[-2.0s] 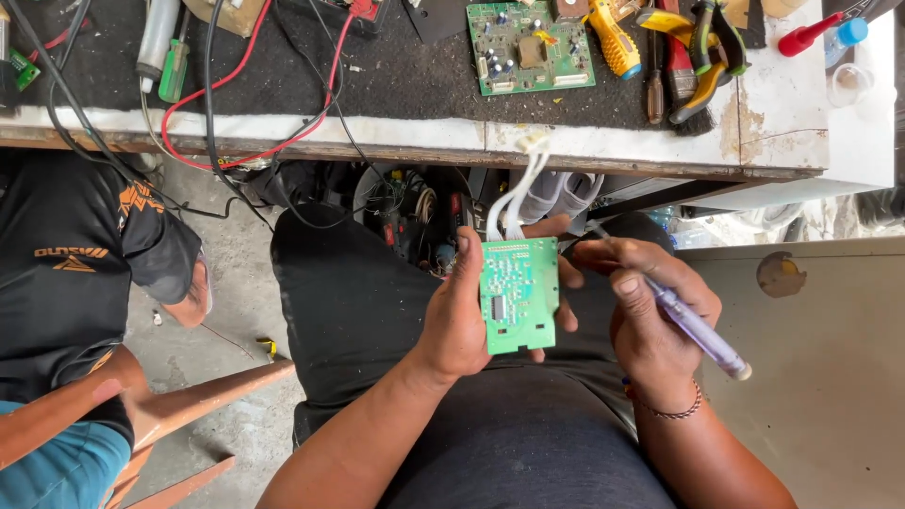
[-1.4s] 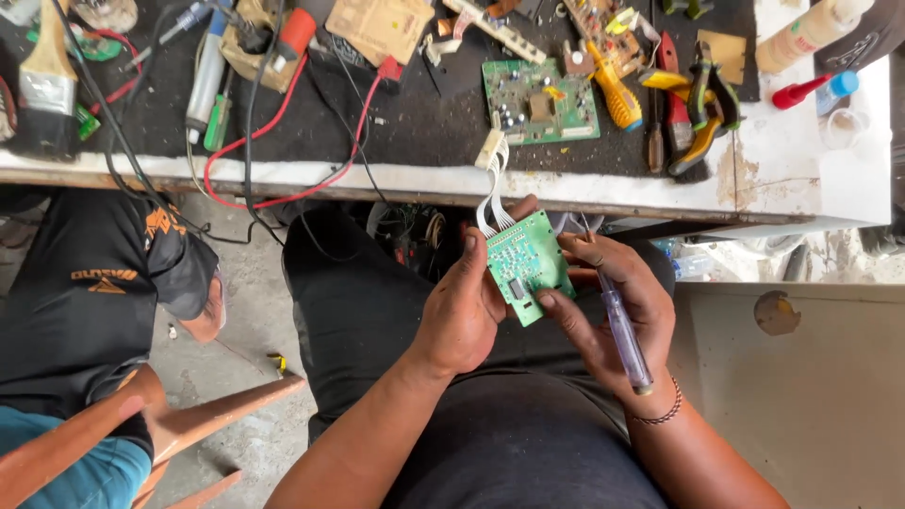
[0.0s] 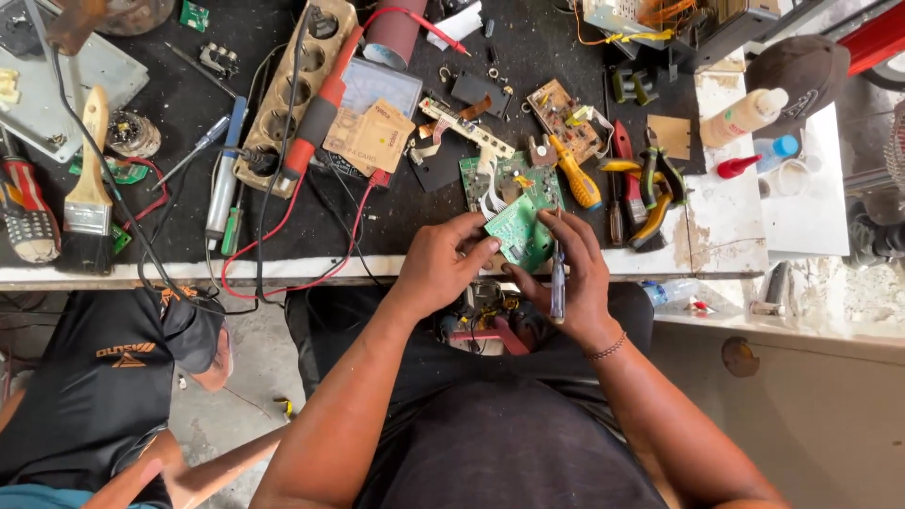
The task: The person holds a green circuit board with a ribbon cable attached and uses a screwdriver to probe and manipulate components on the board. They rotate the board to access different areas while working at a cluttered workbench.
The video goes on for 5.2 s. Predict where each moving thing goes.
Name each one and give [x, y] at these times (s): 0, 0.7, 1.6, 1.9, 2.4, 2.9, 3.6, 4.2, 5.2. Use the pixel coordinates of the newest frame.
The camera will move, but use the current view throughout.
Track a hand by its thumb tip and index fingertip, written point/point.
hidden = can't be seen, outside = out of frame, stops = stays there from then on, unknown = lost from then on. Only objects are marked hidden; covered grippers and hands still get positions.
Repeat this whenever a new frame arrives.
screwdriver with translucent purple handle: [557, 271] [558, 271] [585, 274] [563, 266] [557, 260] [557, 260] [560, 260] [555, 259] [575, 262]
left hand: [490, 241]/[482, 221] [494, 250]/[489, 215] [503, 270]/[501, 204] [491, 266]/[494, 203] [489, 269]/[496, 202] stops
right hand: [508, 264]/[543, 212] [504, 267]/[537, 214] [535, 257]/[530, 239] [519, 256]/[523, 244] [514, 250]/[518, 238] [513, 248]/[515, 240] [514, 251]/[516, 246] [510, 250]/[514, 242] [528, 253]/[531, 238]

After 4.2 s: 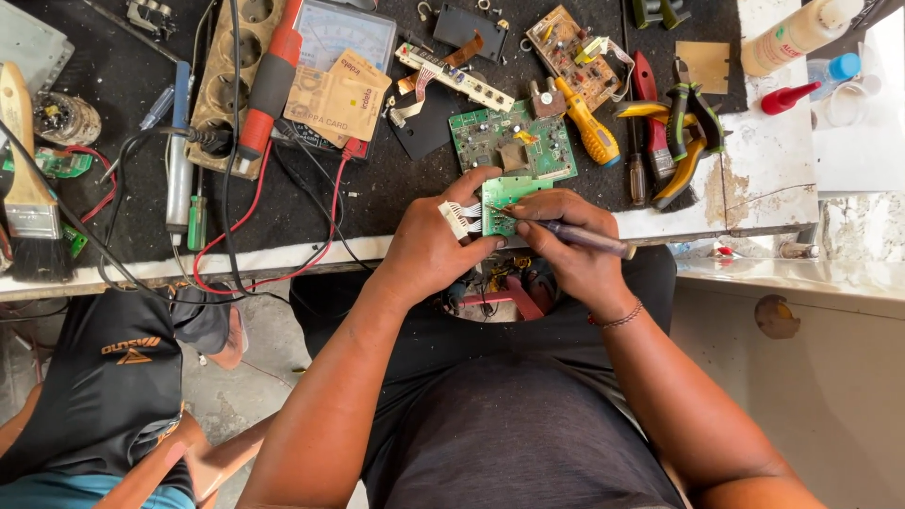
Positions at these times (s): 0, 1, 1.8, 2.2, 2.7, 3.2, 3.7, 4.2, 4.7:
small green circuit board with white ribbon cable: [515, 205] [514, 204] [497, 175] [493, 173] [480, 161] [471, 164] [468, 167] [463, 167] [456, 163]
screwdriver with translucent purple handle: [566, 232] [589, 236] [586, 174] [572, 159] [591, 239] [568, 253] [554, 275] [543, 282] [530, 280]
left hand: [492, 244]/[495, 166] [495, 241]/[491, 161] [475, 268]/[460, 171] [482, 225]/[465, 127] [482, 208]/[486, 148] [485, 220]/[473, 144] [482, 220]/[465, 146] [480, 219]/[459, 147] [473, 213]/[455, 148]
right hand: [513, 224]/[517, 215] [533, 228]/[536, 210] [523, 174]/[540, 134] [505, 164]/[512, 115] [542, 222]/[534, 200] [517, 240]/[511, 227] [513, 252]/[497, 249] [506, 249]/[483, 251] [492, 241]/[471, 237]

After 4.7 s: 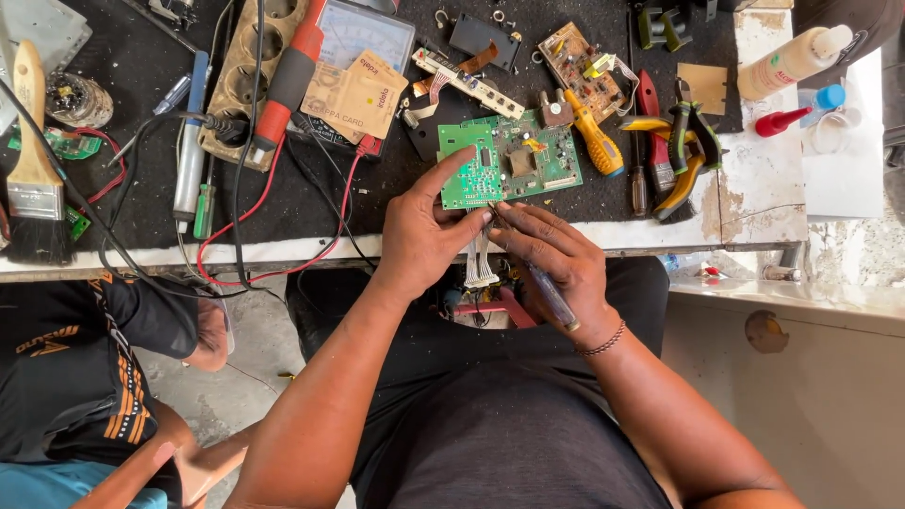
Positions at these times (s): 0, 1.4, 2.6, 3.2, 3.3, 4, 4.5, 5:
small green circuit board with white ribbon cable: [470, 165] [490, 184] stops
screwdriver with translucent purple handle: [540, 280] [593, 218] [578, 242] [570, 249] [563, 255] [566, 260] [566, 255] [562, 261]
left hand: [483, 215]/[469, 151] [493, 206]/[489, 199] [495, 205]/[481, 189] stops
right hand: [503, 242]/[484, 236] [535, 204]/[549, 183] [531, 216]/[534, 206] [531, 222]/[532, 211] [526, 228]/[523, 218] [521, 236]/[523, 227] [525, 227]/[525, 218] [516, 234]/[518, 228]

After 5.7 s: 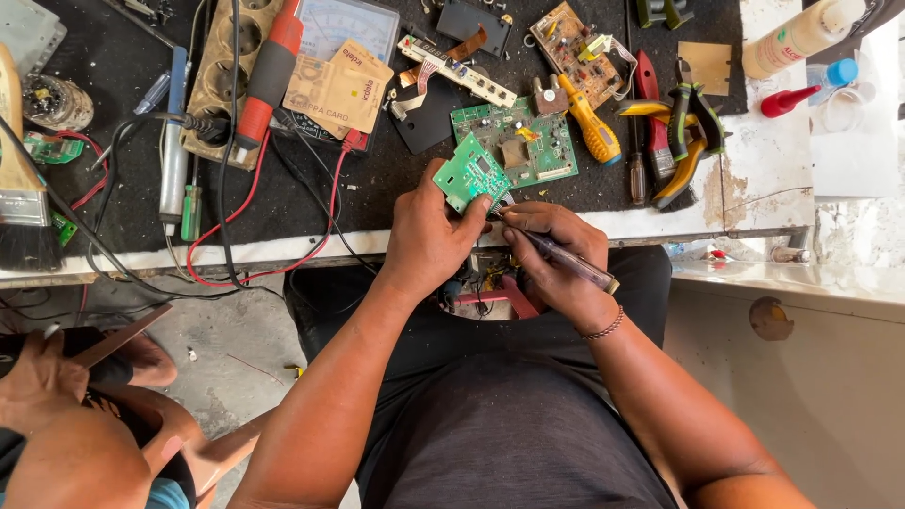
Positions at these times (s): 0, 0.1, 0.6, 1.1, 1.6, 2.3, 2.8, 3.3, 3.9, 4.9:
screwdriver with translucent purple handle: [557, 253] [558, 253] [566, 237] [576, 223] [575, 222] [579, 214] stops
right hand: [507, 230]/[508, 225] [504, 228]/[506, 224] [511, 218]/[513, 210] [524, 205]/[527, 198] [521, 204]/[527, 195] [522, 199]/[529, 191] [518, 203]/[524, 193] [515, 206]/[524, 196] [519, 203]/[526, 193] [522, 202]/[528, 194]

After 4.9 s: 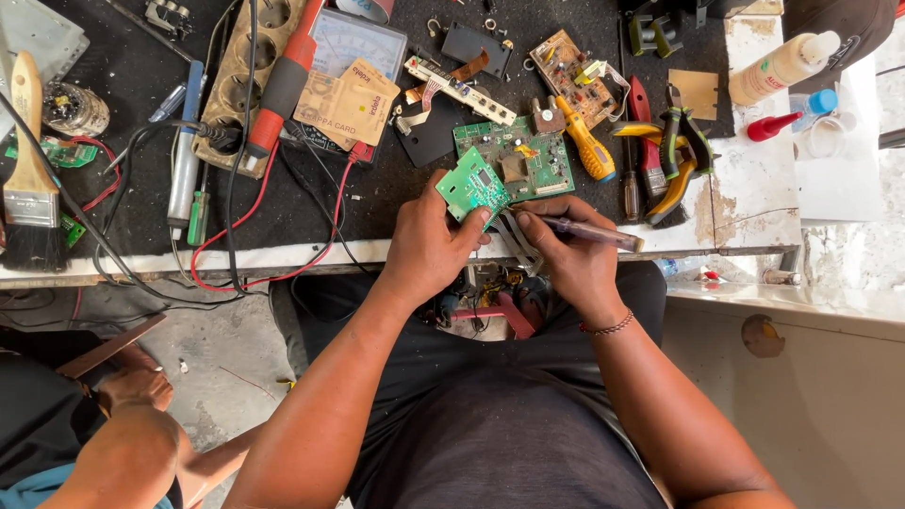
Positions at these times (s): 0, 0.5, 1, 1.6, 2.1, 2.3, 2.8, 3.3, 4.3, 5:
small green circuit board with white ribbon cable: [472, 188] [472, 189] [473, 189] [472, 189] [468, 192] [462, 191] [455, 187] [457, 185] [457, 179] [470, 209]
screwdriver with translucent purple handle: [575, 228] [576, 225] [579, 224] [597, 224] [567, 245] [571, 250] [561, 243] [555, 248] [556, 244] [624, 281]
left hand: [482, 210]/[464, 197] [483, 213]/[469, 198] [486, 212]/[469, 198] [488, 207]/[470, 195] [478, 210]/[471, 202] [468, 202]/[467, 199] [451, 187]/[455, 189] [455, 193]/[457, 191] [456, 202]/[455, 186] [472, 222]/[472, 209]
right hand: [519, 216]/[526, 208] [519, 212]/[525, 205] [522, 208]/[527, 207] [552, 206]/[547, 201] [507, 249]/[528, 203] [503, 243]/[518, 209] [493, 232]/[508, 214] [492, 223]/[510, 211] [493, 225]/[511, 206] [578, 260]/[558, 246]

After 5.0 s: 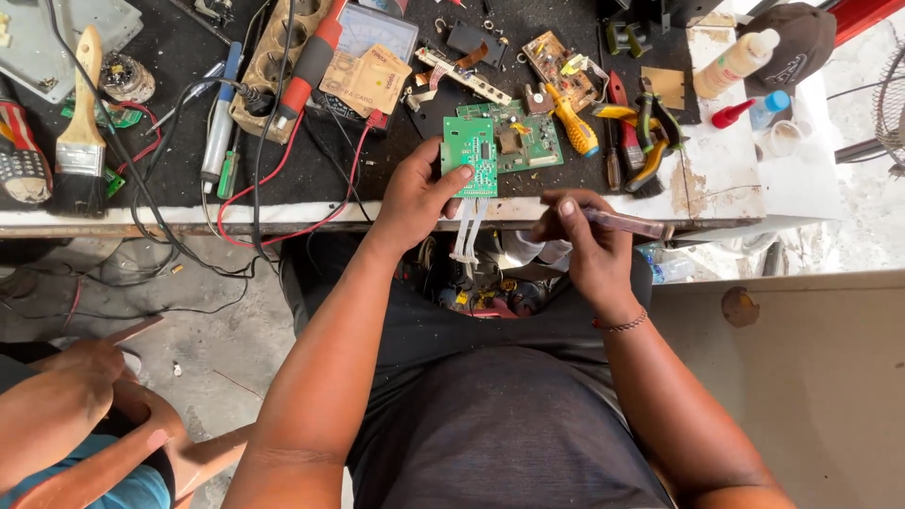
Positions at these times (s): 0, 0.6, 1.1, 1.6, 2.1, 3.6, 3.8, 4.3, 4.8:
screwdriver with translucent purple handle: [605, 219] [547, 383] [613, 363] [615, 355] [607, 354] [598, 210] [593, 203] [592, 198] [591, 194]
left hand: [471, 167]/[471, 158] [473, 174]/[468, 147] [469, 182]/[482, 170] [472, 173]/[479, 157] [461, 170]/[469, 147] [446, 159]/[457, 133] stops
right hand: [565, 201]/[546, 194] [509, 393]/[505, 371] [571, 352]/[566, 331] [581, 345]/[577, 330] [582, 345]/[565, 319] [576, 202]/[588, 205] [589, 196]/[578, 189] [588, 193]/[577, 186] [588, 188]/[575, 182]

